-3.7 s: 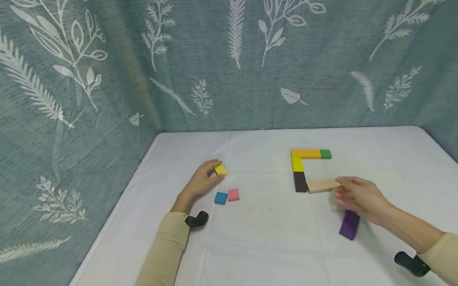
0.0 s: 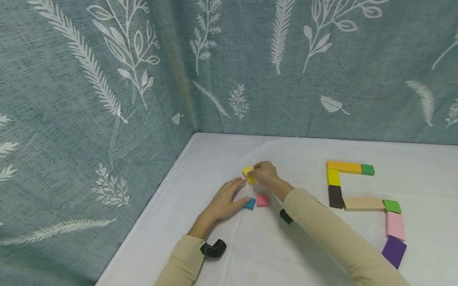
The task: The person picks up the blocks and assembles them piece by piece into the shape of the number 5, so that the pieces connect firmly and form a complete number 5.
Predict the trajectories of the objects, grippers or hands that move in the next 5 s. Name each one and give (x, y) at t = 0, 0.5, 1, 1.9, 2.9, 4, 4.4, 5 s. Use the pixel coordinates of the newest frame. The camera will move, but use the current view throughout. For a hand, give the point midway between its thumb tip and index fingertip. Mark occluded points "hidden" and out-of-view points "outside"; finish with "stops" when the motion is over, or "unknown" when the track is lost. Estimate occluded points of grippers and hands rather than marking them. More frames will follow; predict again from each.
yellow rectangular block: (250, 176) (249, 175) (248, 174) (255, 177) (303, 205) (349, 255) (360, 264) (367, 267)
right hand: (242, 170) (240, 172) (240, 174) (244, 173) (286, 200) (324, 246) (336, 256) (343, 260)

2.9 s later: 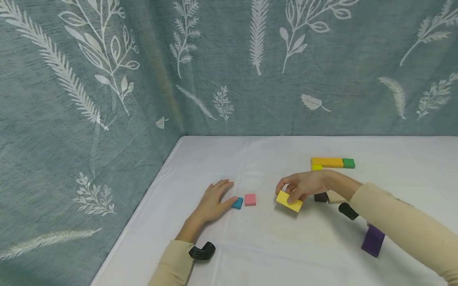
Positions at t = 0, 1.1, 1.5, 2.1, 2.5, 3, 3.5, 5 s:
yellow rectangular block: (289, 202) (334, 247) (345, 255) (351, 257) (354, 258) stops
right hand: (272, 198) (310, 240) (321, 249) (328, 252) (332, 253) (333, 253) (315, 232) (237, 190)

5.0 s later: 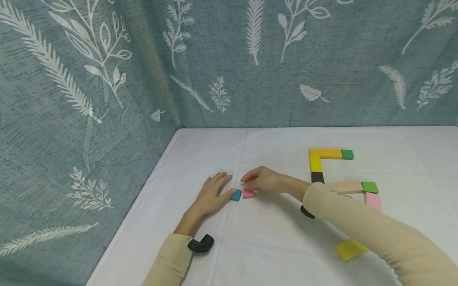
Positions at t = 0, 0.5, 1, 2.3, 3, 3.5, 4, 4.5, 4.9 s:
small pink square block: (248, 192) (248, 192) (249, 192) (285, 198) (303, 213) (314, 225) (319, 242) (324, 250) (328, 253)
right hand: (234, 183) (234, 189) (236, 192) (272, 198) (287, 212) (297, 223) (301, 239) (304, 247) (307, 250)

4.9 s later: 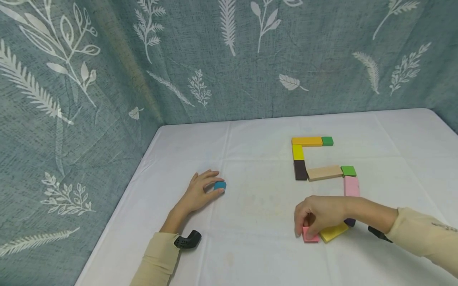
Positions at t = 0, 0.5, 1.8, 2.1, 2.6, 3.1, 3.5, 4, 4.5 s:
small blue square block: (220, 187) (220, 187) (220, 187) (220, 187) (219, 188) (229, 187) (246, 185) (265, 190) (279, 207)
left hand: (215, 185) (214, 185) (203, 173) stops
right hand: (291, 233) (291, 232) (219, 176) (209, 180) (206, 189) (218, 188) (235, 186) (252, 187) (265, 204)

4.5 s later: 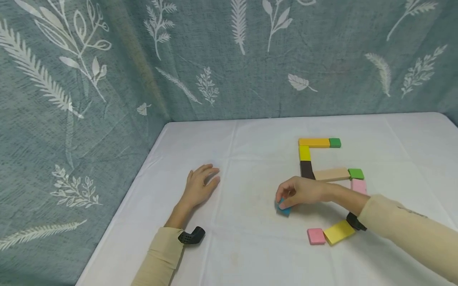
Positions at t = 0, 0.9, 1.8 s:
small blue square block: (283, 208) (296, 227) (301, 231)
left hand: (210, 173) (213, 167) (220, 157)
right hand: (270, 204) (279, 224) (283, 228)

